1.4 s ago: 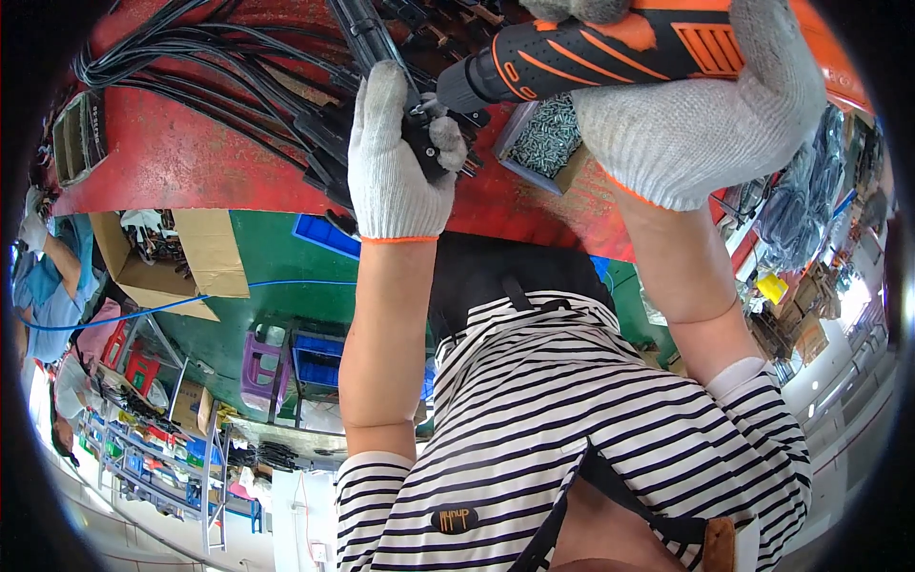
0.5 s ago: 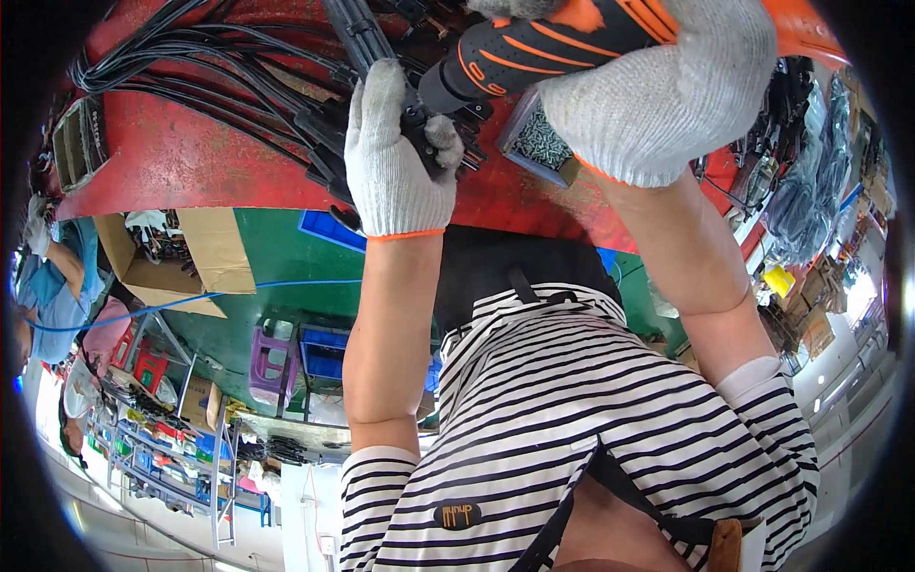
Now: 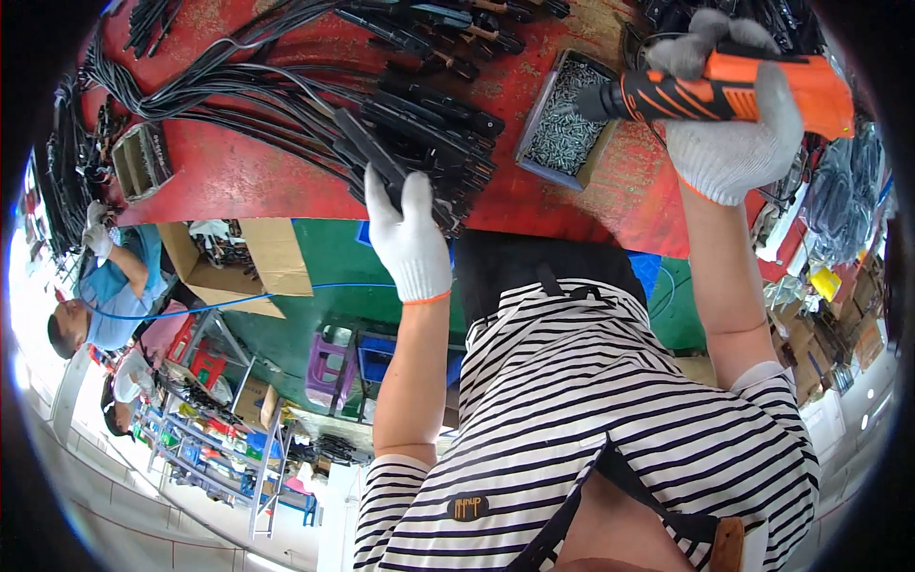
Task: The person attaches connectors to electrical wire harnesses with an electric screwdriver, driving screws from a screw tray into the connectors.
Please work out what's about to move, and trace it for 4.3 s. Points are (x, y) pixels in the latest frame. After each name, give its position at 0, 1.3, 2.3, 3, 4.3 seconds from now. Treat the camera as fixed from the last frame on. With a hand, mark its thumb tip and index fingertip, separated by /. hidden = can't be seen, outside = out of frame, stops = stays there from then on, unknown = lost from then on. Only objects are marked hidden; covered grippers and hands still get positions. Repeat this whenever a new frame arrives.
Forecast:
orange and black electric screwdriver: (722, 93) (691, 96) (606, 141) (641, 175) (689, 195)
black clamp connector with cable: hidden outside (476, 70) (496, 86) (483, 82)
left hand: (410, 177)/(384, 158) outside (452, 35)/(464, 40) (442, 51)/(456, 50) (499, 65)/(506, 70)
right hand: (784, 88)/(739, 26) (686, 74)/(673, 57) (579, 178)/(580, 143) (644, 113)/(586, 115) (715, 125)/(651, 126)

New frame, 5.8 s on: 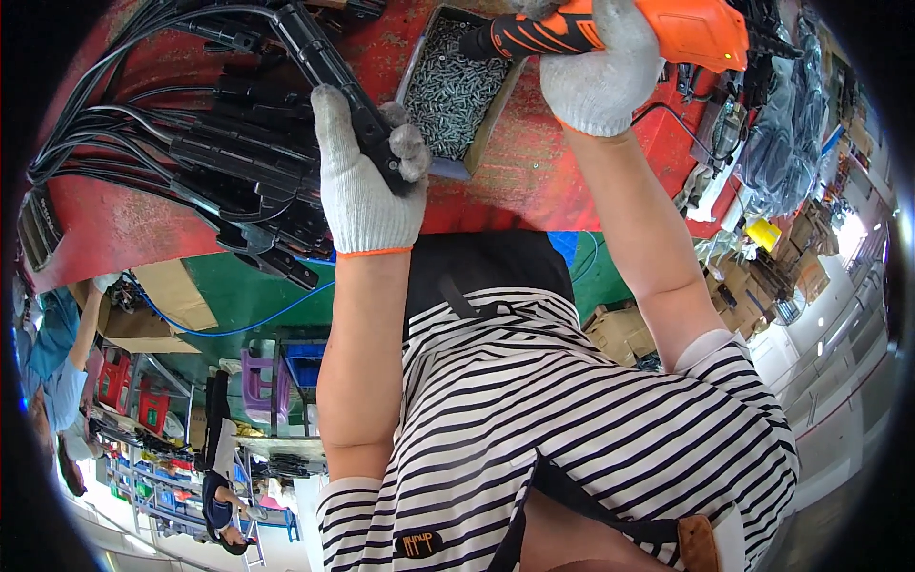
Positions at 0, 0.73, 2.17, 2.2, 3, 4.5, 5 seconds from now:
orange and black electric screwdriver: (603, 29) (580, 32) (604, 29) (605, 29) (613, 25) (610, 21) (645, 19)
left hand: (315, 94)/(350, 76) (315, 95)/(349, 77) (304, 89)/(369, 102) (304, 88)/(369, 102) (301, 93)/(365, 102) (296, 97)/(342, 67) (321, 97)/(341, 64)
right hand: (624, 5)/outside (559, 6)/outside unknown

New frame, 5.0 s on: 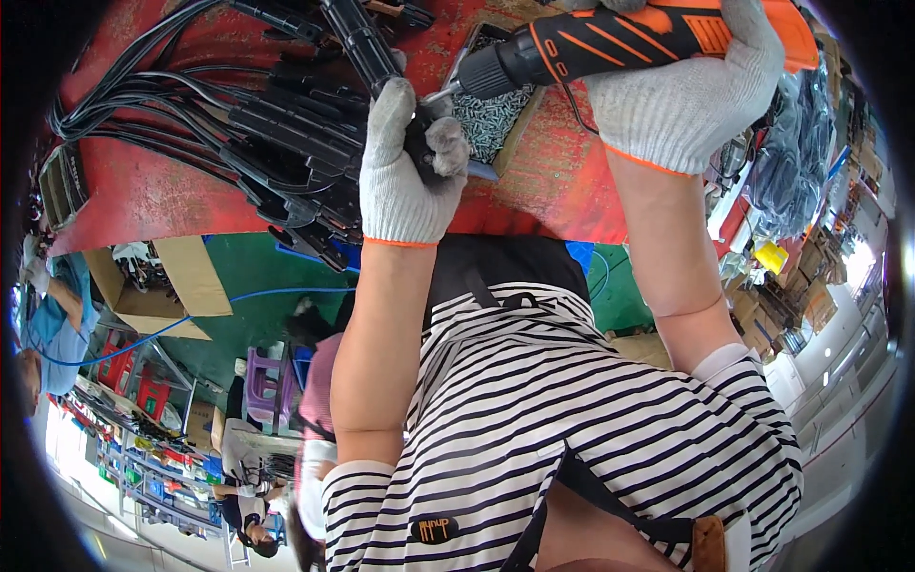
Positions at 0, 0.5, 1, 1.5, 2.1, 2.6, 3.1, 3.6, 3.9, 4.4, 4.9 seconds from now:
orange and black electric screwdriver: (643, 37) (626, 36) (648, 57) (652, 67) (643, 67) (624, 62) (642, 83) (666, 99) (519, 126) (547, 102) (557, 51)
black clamp connector with cable: (389, 86) (388, 86) (395, 82) (395, 82) (398, 82) (398, 84) (380, 98) (354, 189) (390, 125) (386, 142) (403, 127)
left hand: (385, 85)/(399, 63) (373, 86)/(397, 64) (357, 73)/(419, 95) (362, 75)/(416, 98) (372, 76)/(401, 88) (376, 75)/(398, 88) (360, 90)/(381, 94) (386, 211)/(355, 188) (435, 145)/(379, 126) (449, 172)/(381, 138) (477, 166)/(407, 127)
right hand: outside outside outside outside outside outside outside (690, 69)/(664, 38) (491, 133)/(470, 124) (517, 109)/(518, 94) (531, 60)/(534, 42)

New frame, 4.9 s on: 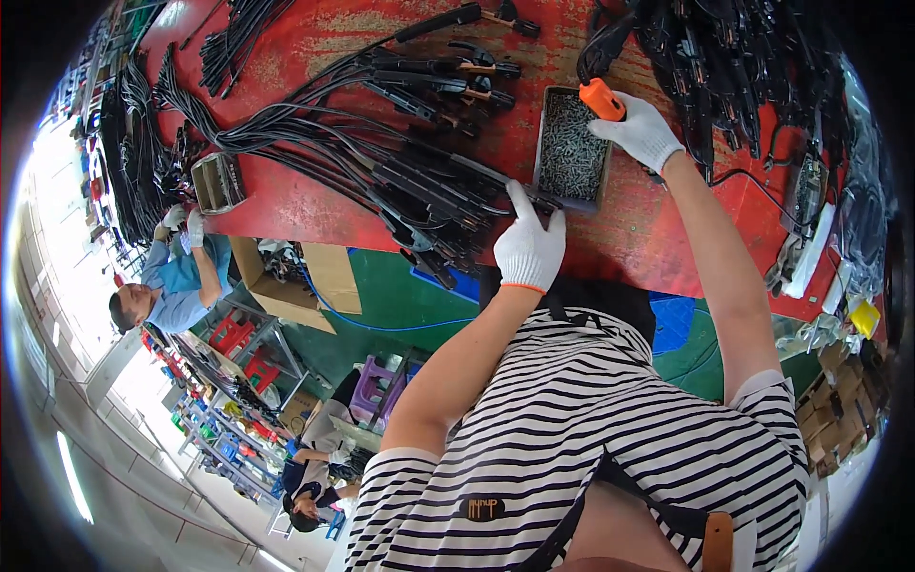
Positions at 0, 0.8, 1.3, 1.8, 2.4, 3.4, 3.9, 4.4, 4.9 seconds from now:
orange and black electric screwdriver: (615, 117) (624, 109) (651, 158) (637, 118) (577, 97) (496, 121) (476, 120) stops
black clamp connector with cable: (506, 184) (499, 163) stops
black clamp connector with cable: hidden hidden hidden hidden (430, 63) (397, 93) (393, 86) (392, 85) (408, 92)
bunch of black clamp connectors: (436, 87) (436, 87) (444, 77) (418, 4) (383, 14) stops
left hand: (556, 218)/(503, 186) (459, 139)/(437, 148) (477, 135)/(452, 129) (465, 49)/(453, 48) (411, 44)/(422, 60) (373, 82)/(387, 78) (370, 74)/(384, 72) (366, 72)/(380, 75) (403, 79)/(416, 90)
right hand: (592, 128)/(598, 110) (602, 121)/(605, 97) (624, 162)/(629, 143) (607, 118)/(609, 101) (545, 92)/(551, 78) (487, 74)/(454, 83) (469, 68)/(445, 78) (471, 62)/(448, 78) (465, 66)/(448, 82)

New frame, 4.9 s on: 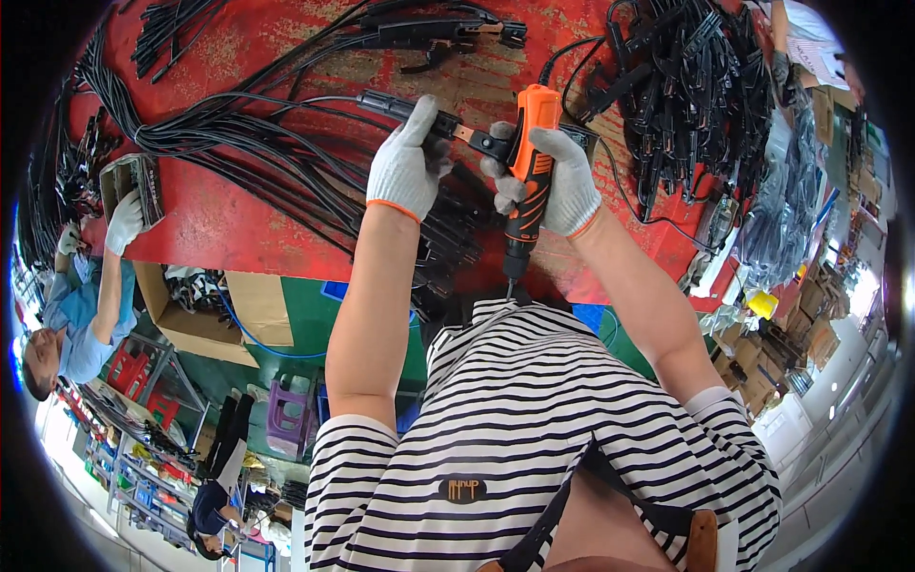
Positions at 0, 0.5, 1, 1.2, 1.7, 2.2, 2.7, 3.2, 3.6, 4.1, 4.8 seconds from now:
orange and black electric screwdriver: (530, 174) (529, 193) (656, 170) (637, 157) (627, 149) (655, 161) (590, 138) (553, 130) (547, 126) stops
black clamp connector with cable: (440, 124) (453, 148) (418, 161) (419, 162) (420, 160) (414, 162) stops
left hand: (424, 104)/(432, 118) (454, 117)/(475, 137) (403, 146)/(417, 139) (408, 150)/(426, 151) (409, 150)/(422, 150) (386, 150)/(426, 165) (398, 162)/(419, 173) (401, 160)/(419, 175) (401, 160)/(421, 174) (398, 160)/(431, 178) (401, 158)/(428, 175)
right hand: (539, 127)/(496, 128) (537, 151)/(487, 149) (667, 153)/(661, 136) (635, 140)/(642, 128) (618, 135)/(632, 119) (693, 160)/(696, 140) (647, 101)/(625, 85) (593, 84)/(575, 74) (583, 75)/(567, 68) (581, 72)/(566, 67) (583, 81)/(566, 63)

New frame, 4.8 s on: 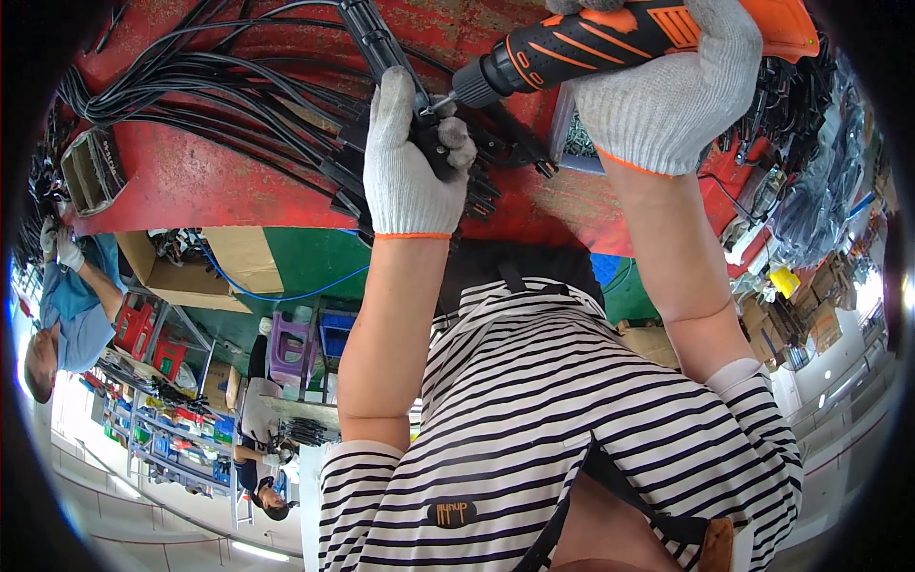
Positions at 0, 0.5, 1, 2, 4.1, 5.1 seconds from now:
orange and black electric screwdriver: (636, 37) (607, 40) (648, 29) (735, 100) (556, 68) (597, 109)
black clamp connector with cable: hidden hidden hidden outside outside (464, 19)
left hand: (381, 76)/(423, 98) (401, 82)/(404, 85) (402, 69)/(408, 74) outside outside outside/(448, 5)
right hand: outside (708, 8)/outside outside (749, 83)/(740, 57) (527, 81)/(516, 64) (612, 43)/(551, 32)

